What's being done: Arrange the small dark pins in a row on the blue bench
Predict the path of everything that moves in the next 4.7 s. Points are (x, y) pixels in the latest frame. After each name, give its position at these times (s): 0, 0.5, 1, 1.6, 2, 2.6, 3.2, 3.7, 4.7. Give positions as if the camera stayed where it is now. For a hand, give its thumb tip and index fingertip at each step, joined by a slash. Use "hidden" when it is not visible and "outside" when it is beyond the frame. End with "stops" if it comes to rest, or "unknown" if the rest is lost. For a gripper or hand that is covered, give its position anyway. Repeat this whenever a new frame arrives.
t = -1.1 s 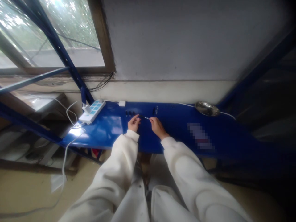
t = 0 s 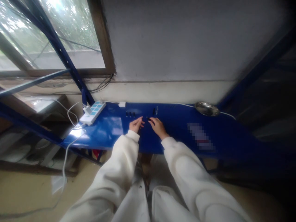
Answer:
small dark pin: (148, 119) (154, 117) (152, 119) (143, 118) (138, 115) stops
left hand: (142, 119)/(142, 117) (133, 117)/(135, 120) (133, 117)/(135, 121) (133, 118)/(136, 121) (134, 119)/(136, 122) (134, 119)/(137, 122) (152, 121)/(151, 113) (153, 115)/(155, 110) (142, 118)/(140, 120)
right hand: (150, 121)/(148, 119) (153, 119)/(153, 118) (151, 122)/(151, 122) (142, 120)/(143, 120) (138, 118)/(139, 118) (138, 117)/(139, 116) (160, 114)/(158, 116) (159, 117)/(157, 117) (153, 117)/(154, 114)

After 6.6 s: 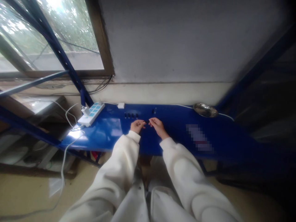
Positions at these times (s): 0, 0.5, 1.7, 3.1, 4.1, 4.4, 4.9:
small dark pin: (148, 122) (143, 121) (142, 116) stops
small dark pin: (153, 112) (153, 112) (153, 112) (149, 117) (145, 119) stops
left hand: (146, 123)/(144, 122) (142, 120)/(140, 116) (136, 120)/(137, 120) (145, 124)/(147, 116) (141, 121)/(140, 120) stops
right hand: (150, 120)/(150, 121) (144, 123)/(143, 122) (143, 118)/(143, 116) (148, 119)/(149, 120) (149, 121)/(148, 120) stops

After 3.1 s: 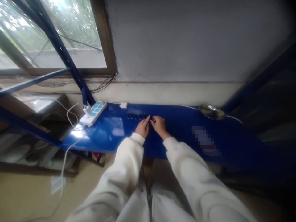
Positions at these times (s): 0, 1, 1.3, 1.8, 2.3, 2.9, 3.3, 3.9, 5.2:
left hand: (149, 125)/(151, 117) (144, 122)/(144, 120) (143, 122)/(143, 120) (144, 122)/(144, 119) (145, 123)/(146, 120) (146, 123)/(146, 121) (148, 124)/(148, 122) (148, 125)/(148, 122) (142, 121)/(142, 121)

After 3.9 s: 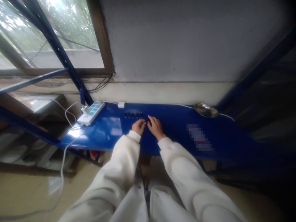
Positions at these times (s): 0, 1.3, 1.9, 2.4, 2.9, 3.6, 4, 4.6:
small dark pin: (148, 121) (145, 115) (146, 115) (146, 115) (146, 115) (146, 115) (146, 115) (145, 121)
left hand: (145, 123)/(145, 121) (140, 119)/(139, 120) (138, 118)/(139, 121) (137, 119)/(138, 122) (137, 119)/(138, 121) (138, 119)/(139, 122) (138, 119)/(139, 122) (145, 121)/(143, 120)
right hand: (149, 122)/(147, 116) (146, 118)/(147, 117) (157, 119)/(156, 118) (156, 120)/(154, 119) (156, 120)/(154, 118) (145, 118)/(147, 117) (146, 117)/(147, 118) (147, 123)/(147, 123)

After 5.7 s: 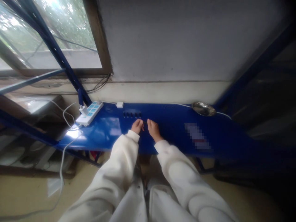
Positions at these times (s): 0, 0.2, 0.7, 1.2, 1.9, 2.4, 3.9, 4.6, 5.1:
small dark pin: (145, 121) (145, 122) (144, 121) (145, 122) (145, 121) (143, 122) (151, 110) stops
right hand: (148, 121)/(147, 126) (148, 121)/(147, 126) (148, 121)/(147, 126) (148, 120)/(148, 125) (147, 121)/(146, 122) (144, 124)/(144, 124) (152, 112)/(153, 112) (154, 113)/(153, 112) (154, 116)/(153, 116)

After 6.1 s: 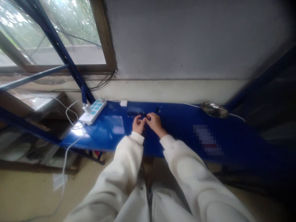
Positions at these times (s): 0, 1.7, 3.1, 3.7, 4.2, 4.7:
small dark pin: (146, 117) (152, 122) (150, 124) (156, 115) (157, 112) (157, 112)
left hand: (145, 119)/(142, 116) (149, 123)/(148, 123) stops

